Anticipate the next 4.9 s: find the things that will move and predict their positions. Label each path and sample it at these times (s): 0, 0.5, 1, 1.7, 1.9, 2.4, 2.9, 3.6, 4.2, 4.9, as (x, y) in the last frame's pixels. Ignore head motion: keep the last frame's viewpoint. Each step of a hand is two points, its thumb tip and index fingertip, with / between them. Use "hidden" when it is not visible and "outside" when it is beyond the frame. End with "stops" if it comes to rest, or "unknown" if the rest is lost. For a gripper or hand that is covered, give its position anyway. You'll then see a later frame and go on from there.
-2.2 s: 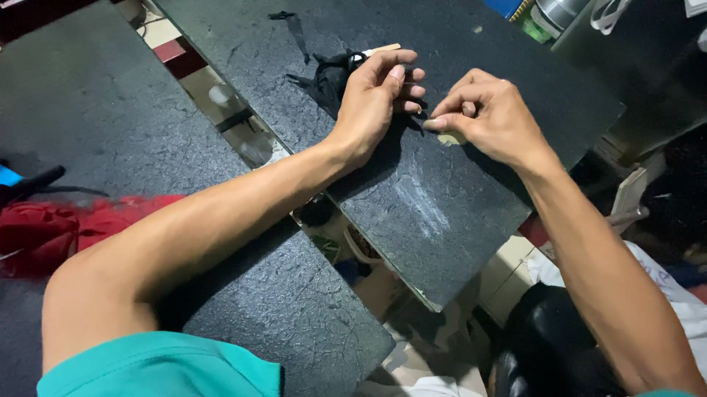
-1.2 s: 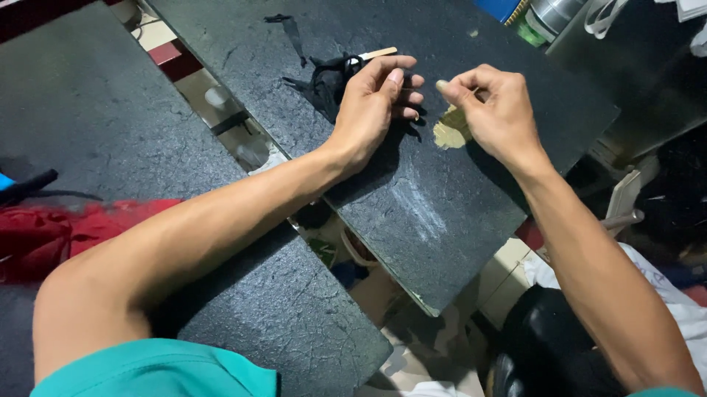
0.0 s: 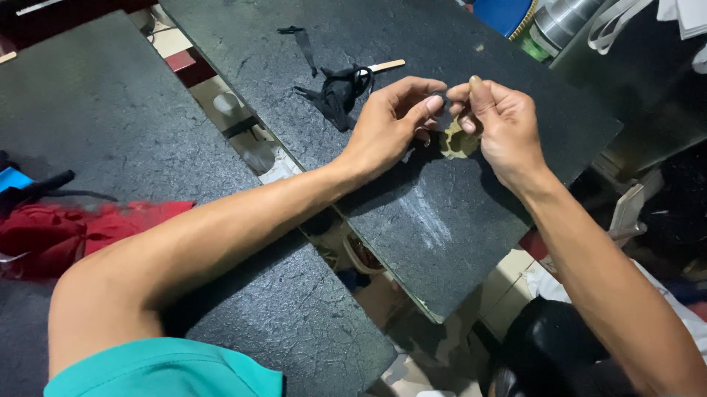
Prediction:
small dark putty ball: (441, 104) (441, 103) (439, 112) (413, 81) (407, 84) (414, 87) (409, 86) stops
left hand: (439, 100)/(448, 91) (447, 115)/(450, 97) (453, 121)/(460, 112) (405, 69)/(426, 87) (400, 58)/(413, 102) (411, 85)/(427, 74) (405, 80)/(421, 73) stops
right hand: (472, 82)/(449, 98) (458, 96)/(444, 85) (446, 105)/(444, 80) (466, 98)/(472, 135) (422, 151)/(442, 168) (419, 168)/(417, 172) (405, 182)/(398, 184) (399, 178)/(399, 183) (415, 180)/(399, 180) (413, 187)/(400, 184)

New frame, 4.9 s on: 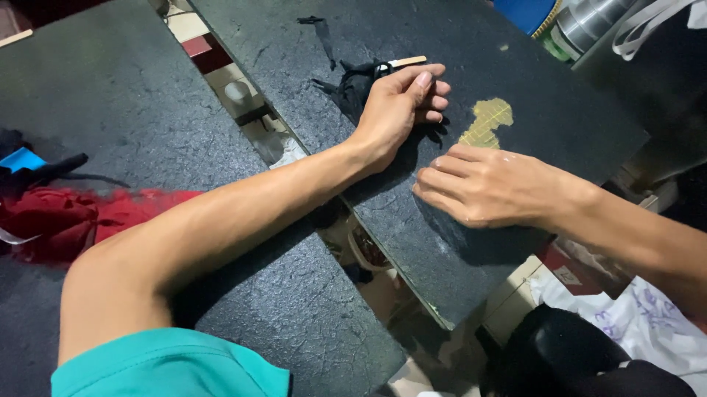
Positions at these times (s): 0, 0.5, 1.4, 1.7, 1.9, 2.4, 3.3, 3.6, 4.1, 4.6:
small dark putty ball: (432, 83) (431, 82) (433, 82) (434, 84) (435, 85) (436, 87) (435, 88) (436, 86) (436, 85) (454, 90)
left hand: (427, 76)/(445, 70) (427, 75)/(445, 71) (427, 75)/(446, 72) (427, 75)/(445, 70) (428, 75)/(445, 70) (427, 78)/(445, 72) (427, 82)/(444, 73) (429, 79)/(446, 70) (430, 78)/(445, 67) (451, 92)/(459, 81)
right hand: (433, 189)/(419, 185) (428, 192)/(419, 184) (424, 187)/(413, 180) (426, 172)/(416, 177) (428, 188)/(411, 183) (411, 185)/(420, 184) (416, 151)/(430, 162) (413, 165)/(425, 175) (439, 123)/(437, 152) (470, 87)/(480, 80)

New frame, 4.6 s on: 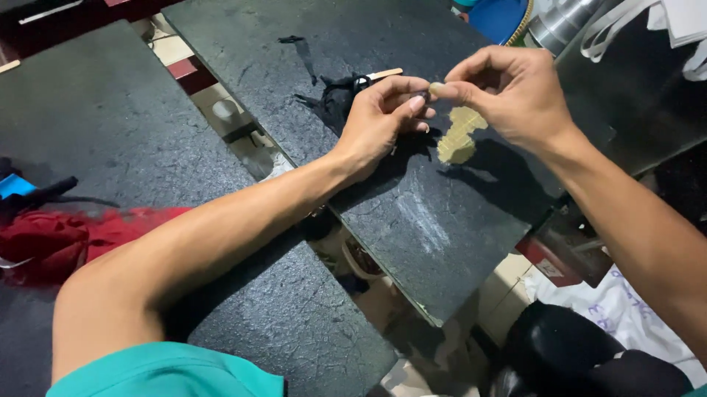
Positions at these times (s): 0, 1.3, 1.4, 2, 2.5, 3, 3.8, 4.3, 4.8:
small dark putty ball: (425, 96) (417, 87) (416, 87) (414, 95) (405, 86) stops
left hand: (423, 99)/(429, 88) (409, 78)/(427, 87) (406, 79)/(426, 84) (416, 84)/(444, 71) (395, 69)/(419, 88) stops
right hand: (438, 92)/(446, 86) (440, 81)/(419, 81) (442, 83)/(418, 79) (457, 64)/(414, 75) (412, 186)/(398, 177) (400, 188)/(392, 188) (405, 194)/(391, 190) (400, 189)/(387, 186) (400, 191)/(385, 184)

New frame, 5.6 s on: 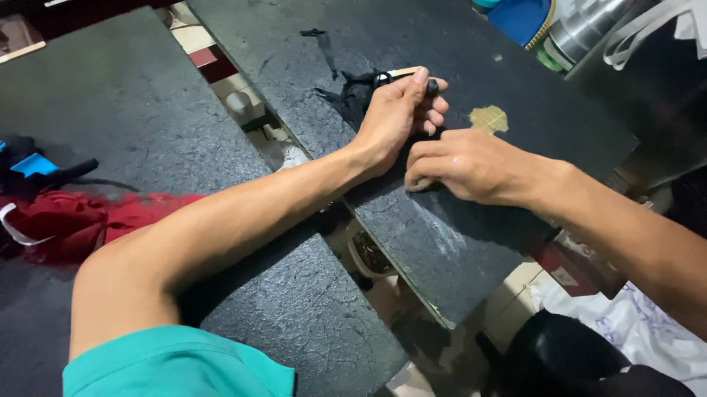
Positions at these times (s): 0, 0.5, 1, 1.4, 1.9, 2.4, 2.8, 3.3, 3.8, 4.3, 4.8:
left hand: (423, 70)/(445, 90) (426, 71)/(447, 92) (426, 70)/(447, 89) (426, 70)/(446, 91) (424, 69)/(444, 88) (423, 71)/(445, 89) (423, 71)/(445, 89) (424, 70)/(447, 89) (422, 69)/(444, 87) (422, 68)/(444, 86) (436, 77)/(451, 83)
right hand: (429, 169)/(414, 182) (416, 194)/(406, 186) (408, 183)/(408, 188) (408, 182)/(413, 186) (415, 183)/(417, 188) (413, 188)/(418, 194) (416, 197)/(405, 190) (413, 179)/(409, 189) (410, 182)/(418, 188) (421, 186)/(425, 193) (453, 135)/(458, 151)

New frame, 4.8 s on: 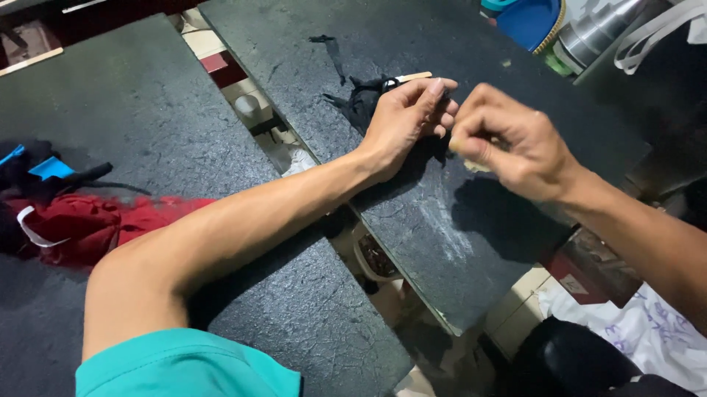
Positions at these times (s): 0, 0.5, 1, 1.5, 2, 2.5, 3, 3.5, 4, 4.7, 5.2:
small dark putty ball: (445, 95) (450, 95) (454, 98) (462, 101) (459, 102) (455, 98) (452, 94) (446, 97) (443, 92) (442, 91) (446, 95)
left hand: (441, 83)/(457, 88) (449, 98)/(456, 77) (450, 99)/(464, 81) (457, 102)/(468, 90) (453, 99)/(464, 90) (450, 97)/(460, 80) (447, 92)/(460, 77) (441, 85)/(453, 89) (440, 73)/(430, 110) (436, 77)/(450, 86) (452, 97)/(456, 83)
right hand: (459, 142)/(464, 158) (491, 81)/(476, 93) (479, 91)/(471, 103) (478, 91)/(469, 105) (487, 79)/(464, 98) (495, 70)/(463, 85) (477, 98)/(458, 93) (474, 94)/(474, 105) (438, 193)/(427, 191) (450, 191)/(433, 189) (453, 191)/(436, 187)

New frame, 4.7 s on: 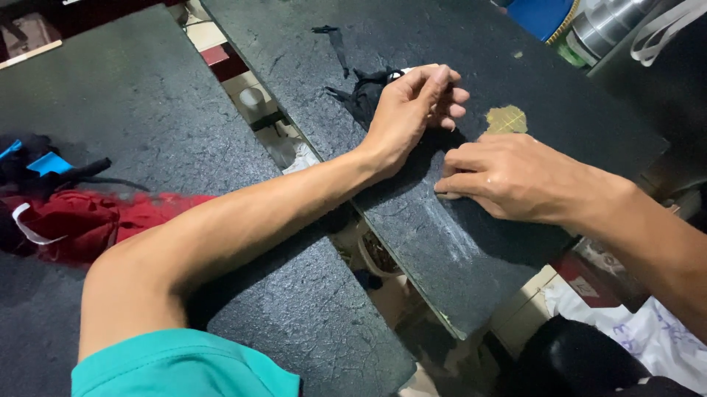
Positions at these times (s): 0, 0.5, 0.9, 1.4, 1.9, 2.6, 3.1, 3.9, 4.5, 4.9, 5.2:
left hand: (444, 71)/(458, 80) (460, 91)/(464, 77) (453, 75)/(461, 81) (460, 89)/(466, 74) (448, 75)/(462, 87) (457, 76)/(461, 85) (446, 86)/(460, 63) (449, 82)/(460, 77) (447, 70)/(456, 91) (448, 70)/(459, 94) (452, 73)/(462, 95)
right hand: (457, 191)/(439, 188) (460, 190)/(442, 186) (459, 186)/(441, 181) (459, 190)/(439, 182) (455, 194)/(446, 191) (456, 183)/(440, 184) (445, 185)/(439, 186) (463, 161)/(440, 172) (459, 182)/(446, 174) (454, 296)/(441, 224) (477, 243)/(466, 193)

